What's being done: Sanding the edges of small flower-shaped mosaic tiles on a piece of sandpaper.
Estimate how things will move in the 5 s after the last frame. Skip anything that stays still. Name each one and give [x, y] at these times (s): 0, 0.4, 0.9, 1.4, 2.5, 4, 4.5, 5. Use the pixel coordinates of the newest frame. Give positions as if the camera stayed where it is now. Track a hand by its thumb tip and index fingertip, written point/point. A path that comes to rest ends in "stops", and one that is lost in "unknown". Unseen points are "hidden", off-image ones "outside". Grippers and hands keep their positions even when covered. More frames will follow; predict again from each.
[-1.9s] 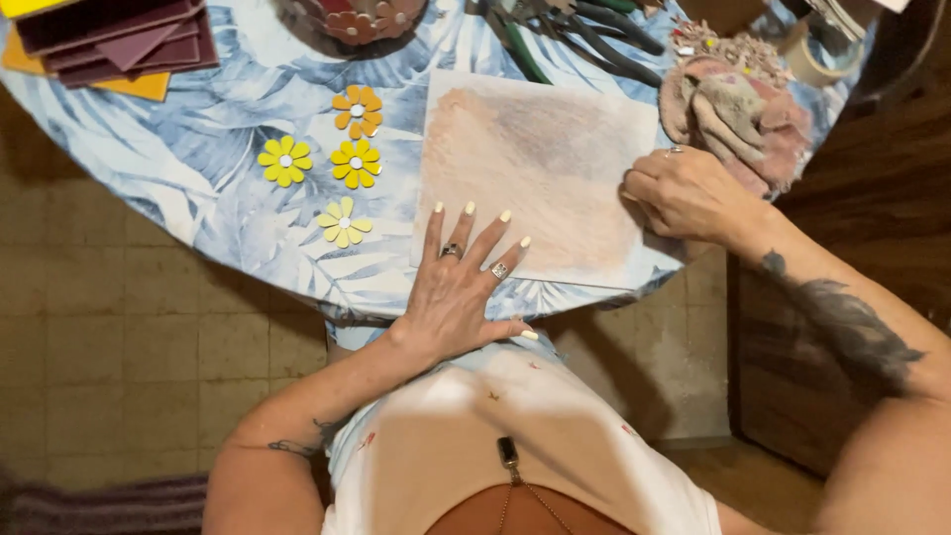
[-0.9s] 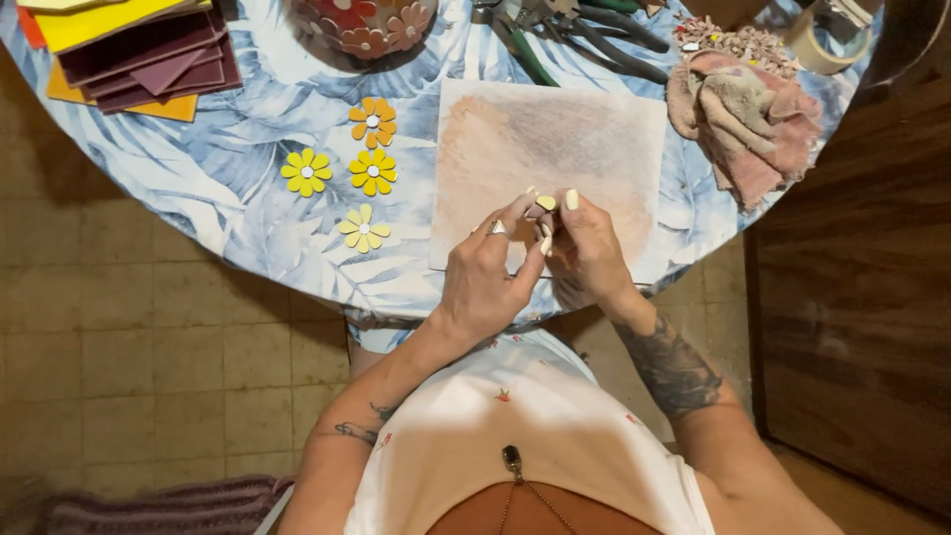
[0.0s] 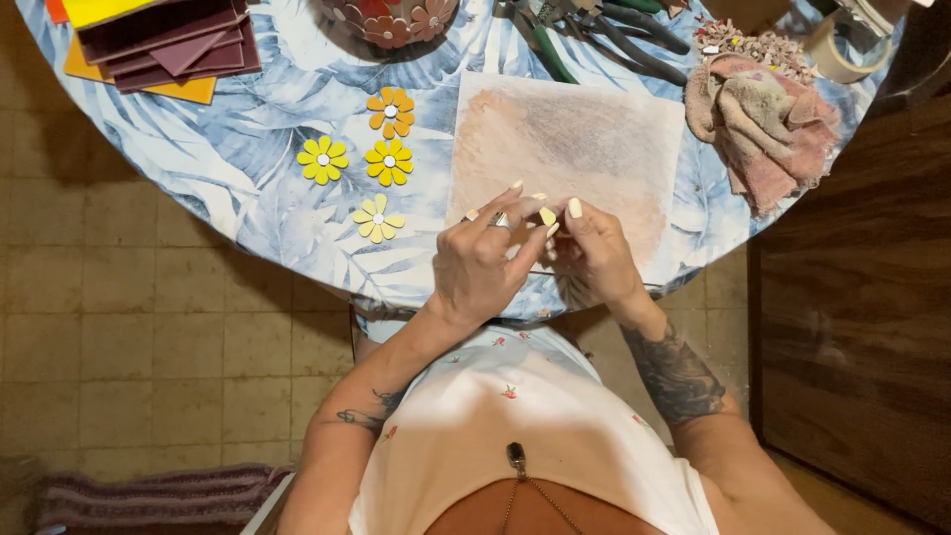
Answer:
small pale yellow petal tile: [547, 215] hidden hidden hidden [562, 202] hidden hidden [592, 215]
left hand: [540, 232]/[534, 215] [550, 247]/[527, 227] [550, 315]/[542, 239] [552, 323]/[540, 240] [568, 229]/[559, 195] [545, 325]/[541, 251] [548, 330]/[543, 250] [563, 280]/[550, 226]
right hand: [569, 207]/[541, 228] [555, 220]/[557, 234] [521, 161]/[532, 162] [575, 224]/[584, 220] [565, 209]/[563, 231] [587, 242]/[599, 241] [493, 151]/[507, 146] [602, 208]/[602, 226]

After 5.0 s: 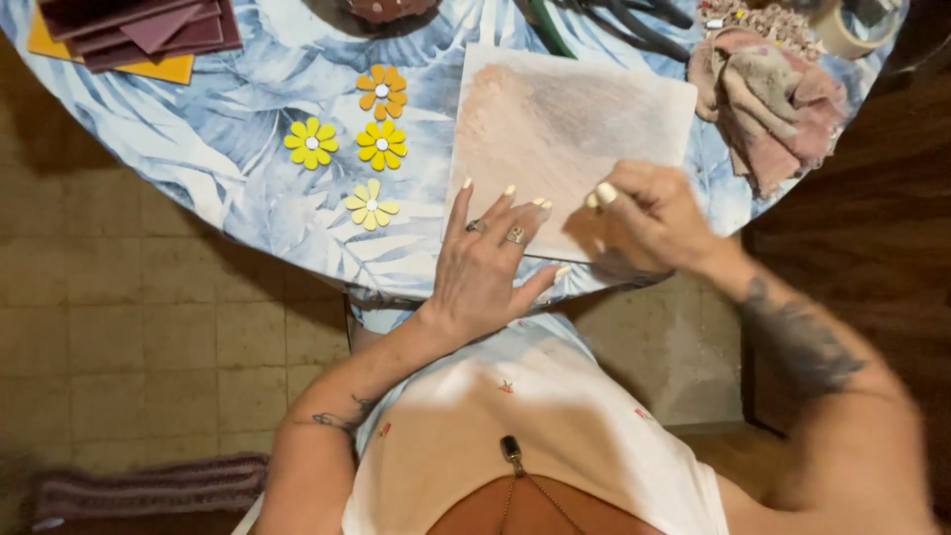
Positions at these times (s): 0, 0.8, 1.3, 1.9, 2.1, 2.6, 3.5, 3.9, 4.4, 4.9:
small pale yellow petal tile: [591, 199] [561, 217] hidden hidden hidden hidden [547, 217] hidden hidden hidden
left hand: [563, 268]/[549, 211] [556, 229]/[553, 220] [560, 245]/[545, 249] [544, 312]/[523, 244] [539, 320]/[523, 245] [552, 316]/[534, 243] [535, 235]/[526, 224] [520, 285]/[506, 241] [522, 298]/[508, 242] [522, 300]/[513, 242]
right hand: [602, 192]/[601, 211] [569, 208]/[574, 231] [569, 237]/[581, 245] [525, 202]/[535, 195] [468, 107]/[480, 114] [629, 219]/[622, 214] [550, 218]/[560, 236] [496, 197]/[514, 197] [508, 211]/[526, 216] [637, 232]/[640, 232]

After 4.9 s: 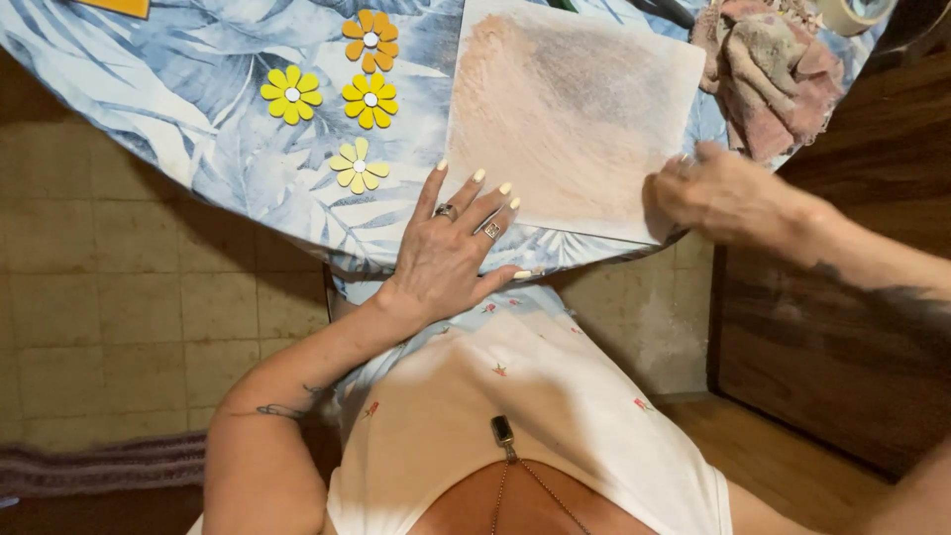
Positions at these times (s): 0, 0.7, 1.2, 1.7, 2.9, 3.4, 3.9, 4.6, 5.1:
left hand: [522, 269]/[515, 208] [555, 217]/[547, 212] [542, 258]/[530, 216] [520, 284]/[518, 221] [563, 212]/[560, 194] [537, 271]/[533, 222] [530, 283]/[527, 224] [529, 287]/[529, 226] [553, 215]/[550, 197]
right hand: [641, 201]/[644, 201] [571, 199]/[572, 217] [580, 212]/[591, 203] [481, 113]/[507, 133] [570, 206]/[575, 230] [596, 218]/[606, 218] [562, 213]/[571, 212] [616, 231]/[624, 227] [580, 194]/[580, 222]

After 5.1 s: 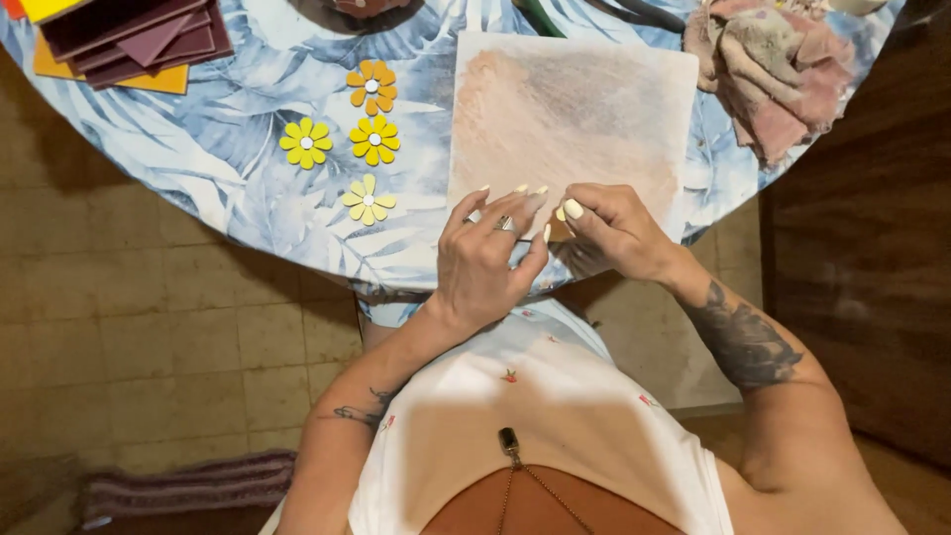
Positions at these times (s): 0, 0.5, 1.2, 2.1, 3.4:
small pale yellow petal tile: [560, 214] [559, 216] hidden hidden [359, 173]
left hand: [544, 233]/[539, 215] [547, 232]/[549, 215] [532, 294]/[526, 239] [399, 229]/[425, 178] [207, 179]/[192, 137]
right hand: [571, 210]/[576, 237] [562, 211]/[571, 234] [505, 150]/[519, 164] [414, 180]/[423, 172] [369, 167]/[364, 159]

